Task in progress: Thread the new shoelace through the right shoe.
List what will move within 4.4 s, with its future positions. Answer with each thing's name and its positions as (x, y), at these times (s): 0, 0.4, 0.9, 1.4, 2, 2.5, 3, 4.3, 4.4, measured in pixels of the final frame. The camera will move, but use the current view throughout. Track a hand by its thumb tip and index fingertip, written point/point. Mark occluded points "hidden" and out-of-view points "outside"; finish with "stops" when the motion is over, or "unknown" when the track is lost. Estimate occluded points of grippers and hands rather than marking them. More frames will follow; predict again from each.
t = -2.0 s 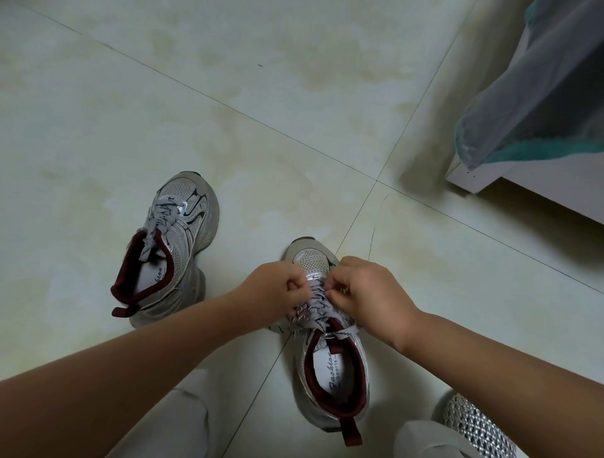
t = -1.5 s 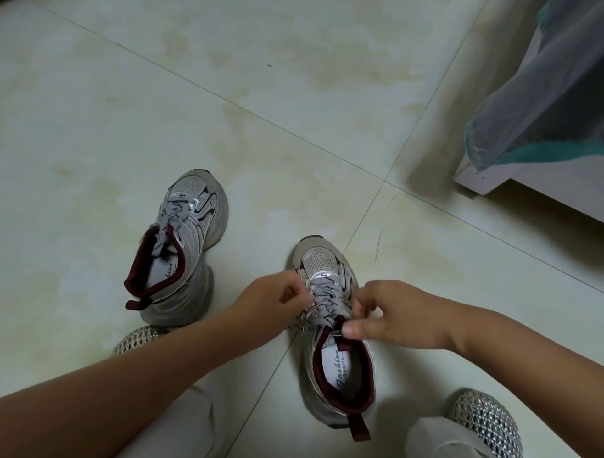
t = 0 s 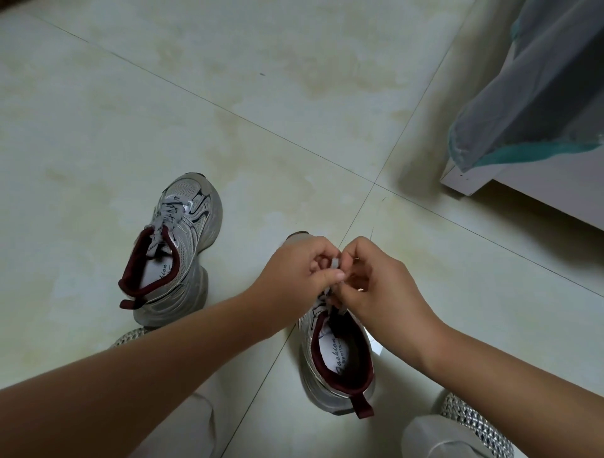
gray shoelace: (333, 274) (329, 276) (333, 285) (334, 266) (327, 259) (323, 298) (323, 302) (324, 292) (326, 290)
left hand: (341, 273)/(346, 268) (313, 254)/(309, 276) (325, 270)/(328, 287) (336, 250)/(341, 270) (330, 251)/(316, 273) (325, 303)/(323, 327) (277, 292)/(260, 302) (311, 287)/(305, 300) (317, 286)/(309, 298)
right hand: (335, 278)/(340, 275) (349, 298)/(334, 277) (353, 271)/(331, 269) (335, 275)/(325, 288) (340, 290)/(324, 300) (324, 319)/(320, 327) (412, 303)/(417, 320) (348, 288)/(345, 300) (342, 288)/(338, 299)

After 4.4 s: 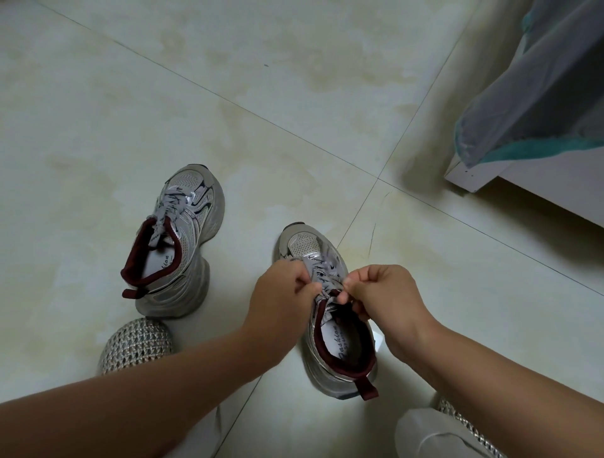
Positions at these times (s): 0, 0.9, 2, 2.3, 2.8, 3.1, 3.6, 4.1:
gray shoelace: (327, 283) (334, 284) (336, 288) (325, 286) (325, 287) (329, 271) (329, 271) (326, 277)
left hand: (317, 279)/(309, 291) (336, 273)/(337, 275) (331, 290)/(328, 277) (304, 279)/(300, 274) (303, 274)/(302, 275) (344, 295)/(338, 290) (332, 276)/(327, 269) (350, 254)/(333, 271)
right hand: (343, 282)/(338, 292) (339, 282)/(348, 283) (342, 299)/(347, 300) (356, 302)/(355, 306) (353, 300)/(368, 309) (333, 270)/(337, 259) (326, 277)/(326, 286) (335, 278)/(328, 287)

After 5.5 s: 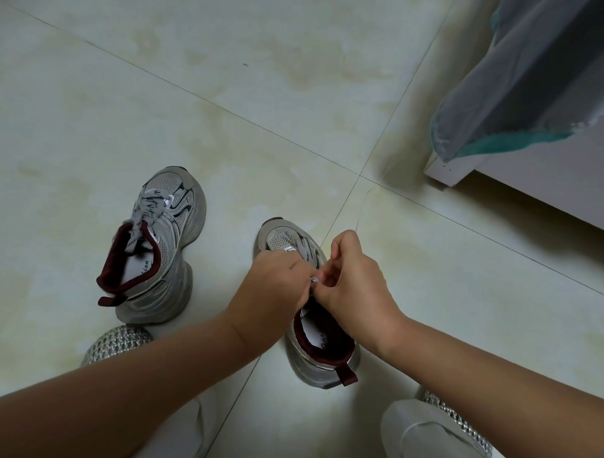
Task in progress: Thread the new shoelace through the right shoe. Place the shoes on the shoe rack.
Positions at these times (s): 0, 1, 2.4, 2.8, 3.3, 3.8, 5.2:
gray sneaker with maroon lining: (310, 307) (310, 307) (300, 300) (299, 300) (303, 298) (296, 280) (262, 207)
gray sneaker with maroon lining: (155, 242) (155, 242) (155, 242) (155, 242) (155, 242) (172, 242) (219, 268)
gray shoelace: (313, 280) (311, 283) (309, 280) (313, 287) (303, 241) stops
left hand: (304, 273)/(302, 283) (305, 289)/(308, 272) (304, 278)/(301, 267) (296, 283)/(297, 276) (282, 258)/(275, 240) (167, 267)/(158, 216) (112, 309)/(126, 305)
right hand: (315, 277)/(331, 262) (314, 279)/(328, 279) (308, 277)/(322, 286) (317, 282)/(334, 289) (331, 272)/(332, 253) (333, 282)/(340, 276) (268, 244)/(273, 245)

